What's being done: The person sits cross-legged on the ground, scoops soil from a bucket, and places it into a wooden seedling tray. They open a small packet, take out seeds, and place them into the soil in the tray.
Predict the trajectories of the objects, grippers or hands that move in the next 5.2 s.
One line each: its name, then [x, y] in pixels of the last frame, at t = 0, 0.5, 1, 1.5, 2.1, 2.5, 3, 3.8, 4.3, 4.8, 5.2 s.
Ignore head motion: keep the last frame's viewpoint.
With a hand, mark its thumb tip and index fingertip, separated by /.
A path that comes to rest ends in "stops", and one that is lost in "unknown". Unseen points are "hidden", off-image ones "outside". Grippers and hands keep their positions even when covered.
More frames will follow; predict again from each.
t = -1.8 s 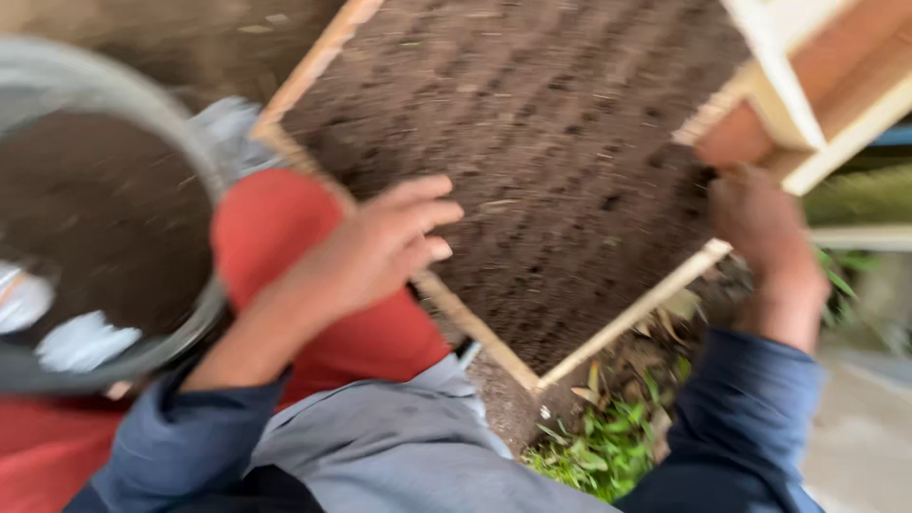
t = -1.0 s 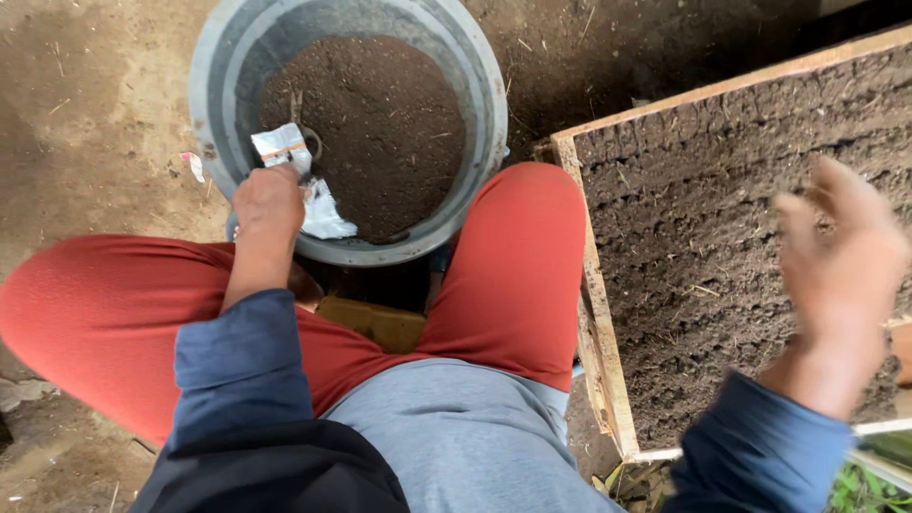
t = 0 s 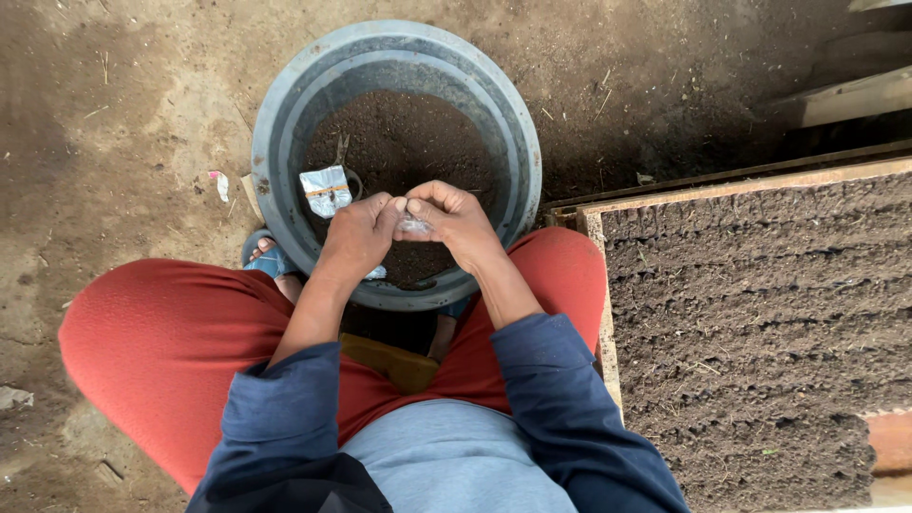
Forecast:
small clear plastic seedling bag: [410, 224] [391, 231] [389, 228] [409, 221] [413, 218] [396, 215] [417, 223] [879, 357] hidden hidden hidden
left hand: [397, 200]/[397, 223] [387, 219]/[385, 234] [377, 218]/[392, 222] [409, 225]/[406, 207] [410, 234]/[410, 206] [414, 234]/[409, 209] [435, 241]/[422, 199] [682, 319]/[704, 308] [720, 426]/[748, 414] [376, 200]/[389, 192] [325, 210]/[327, 208]
right hand: [402, 202]/[401, 200] [387, 244]/[398, 241] [393, 215]/[402, 212] [429, 157]/[412, 166] [430, 224]/[412, 211] [407, 232]/[409, 221] [412, 164]/[413, 200] [858, 362]/[885, 340] [845, 392]/[840, 410] [820, 306]/[835, 287] [510, 181]/[510, 180]

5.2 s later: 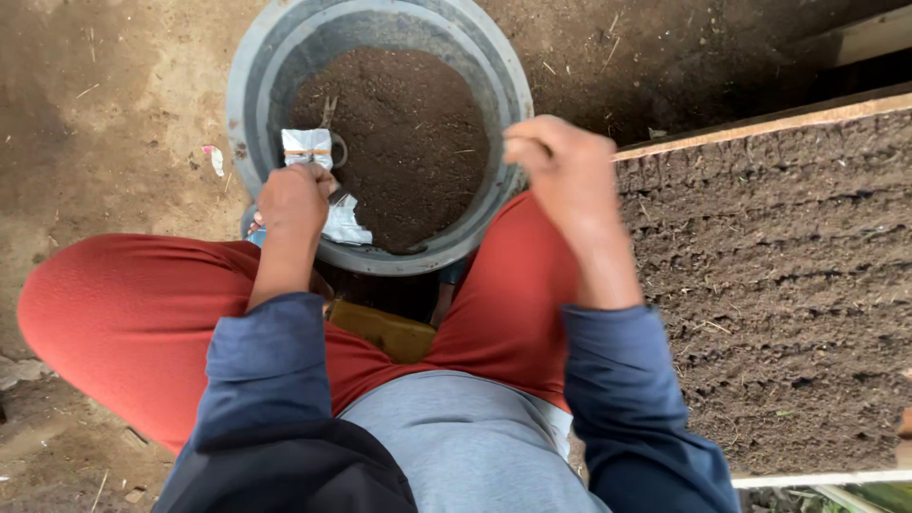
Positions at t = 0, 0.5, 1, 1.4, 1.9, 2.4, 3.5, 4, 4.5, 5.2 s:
small clear plastic seedling bag: [333, 197] [376, 177] [373, 192] [360, 189] [385, 177] [396, 174] [394, 161] [389, 148] [416, 173] [789, 258]
left hand: [326, 186]/[328, 184] [367, 160]/[370, 167] [372, 188]/[378, 197] [339, 177]/[358, 176] [384, 172]/[397, 163] [394, 170]/[392, 147] [409, 172]/[412, 156] [406, 168]/[402, 159] [433, 193]/[432, 173] [604, 209]/[627, 182]
right hand: [506, 142]/[506, 141] [376, 163]/[378, 154] [372, 209]/[382, 208] [366, 186]/[375, 173] [413, 85]/[401, 90] [394, 122]/[378, 126] [392, 144]/[409, 153] [414, 203]/[419, 183] [425, 78]/[422, 122] [771, 268]/[798, 246]

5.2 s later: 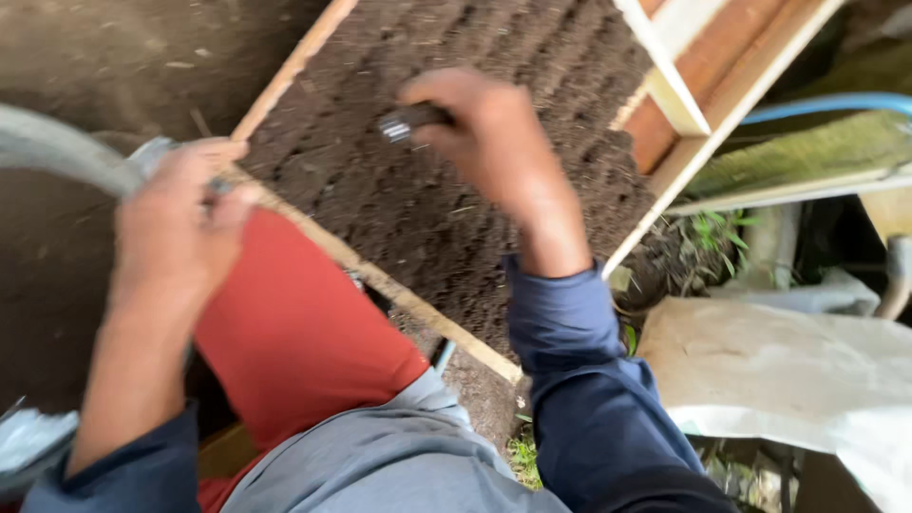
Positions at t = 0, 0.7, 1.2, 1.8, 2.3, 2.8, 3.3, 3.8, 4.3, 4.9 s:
small clear plastic seedling bag: hidden hidden hidden [11, 382] [36, 366] [16, 374] [77, 366] [69, 355] [73, 334] [43, 342]
left hand: [245, 199]/[241, 157] [510, 249]/[522, 218] [59, 382]/[41, 372] outside outside/[17, 363] outside [52, 370]/[48, 377] [28, 364]/[49, 345] [66, 335]/[50, 315] [87, 342]/[65, 308]
right hand: [413, 139]/[404, 107] [600, 103]/[610, 129] [319, 111]/[303, 73] outside outside outside [39, 350]/[12, 332] [78, 316]/[87, 295] outside [42, 344]/[16, 343]

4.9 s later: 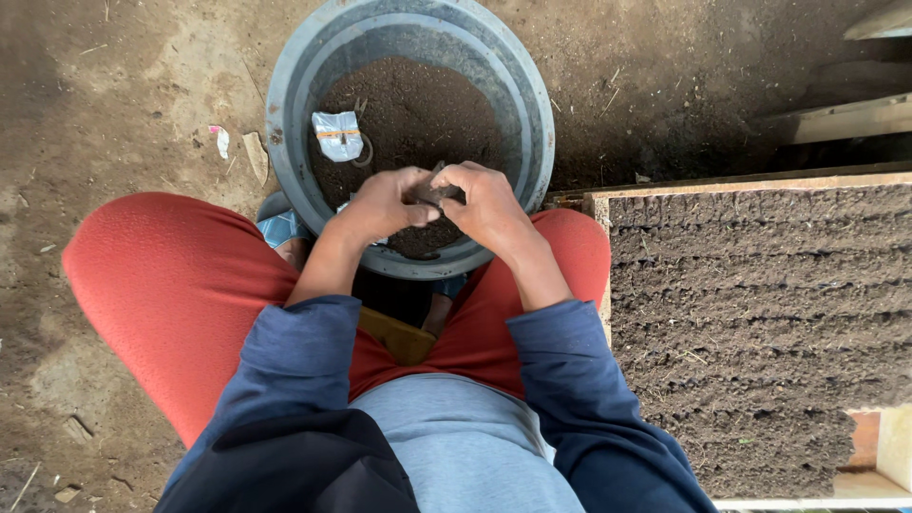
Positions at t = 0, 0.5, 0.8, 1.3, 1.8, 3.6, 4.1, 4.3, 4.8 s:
small clear plastic seedling bag: [429, 192] [418, 178] [426, 182] [422, 186] [413, 177] [825, 463] hidden hidden hidden
left hand: [434, 211]/[440, 183] [434, 196]/[430, 180] [443, 198]/[419, 162] [437, 205]/[433, 183] [435, 189]/[426, 158] [708, 403]/[730, 401] [396, 169]/[401, 156] [348, 206]/[342, 176] [389, 211]/[383, 198]
right hand: [443, 198]/[435, 185] [409, 231]/[418, 209] [478, 121]/[471, 148] [541, 145]/[545, 137] [409, 196]/[416, 190] [829, 478]/[825, 469] unknown

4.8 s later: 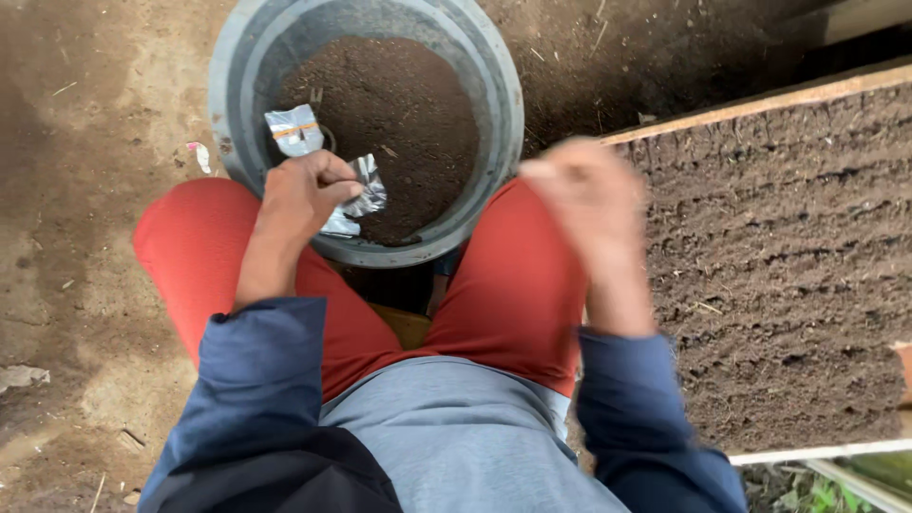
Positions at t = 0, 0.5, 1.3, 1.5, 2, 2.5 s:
small clear plastic seedling bag: [363, 185] [377, 196] [368, 196] [390, 192] [394, 183] [398, 173]
left hand: [357, 192]/[349, 180] [357, 169]/[360, 187] [348, 182]/[365, 188] [372, 191]/[389, 184] [398, 184]/[392, 164] [406, 192]/[404, 173]
right hand: [532, 174]/[547, 166] [367, 174]/[367, 168] [357, 179]/[378, 165] [396, 104]/[400, 122] [392, 143]/[379, 149] [420, 176]/[390, 142]

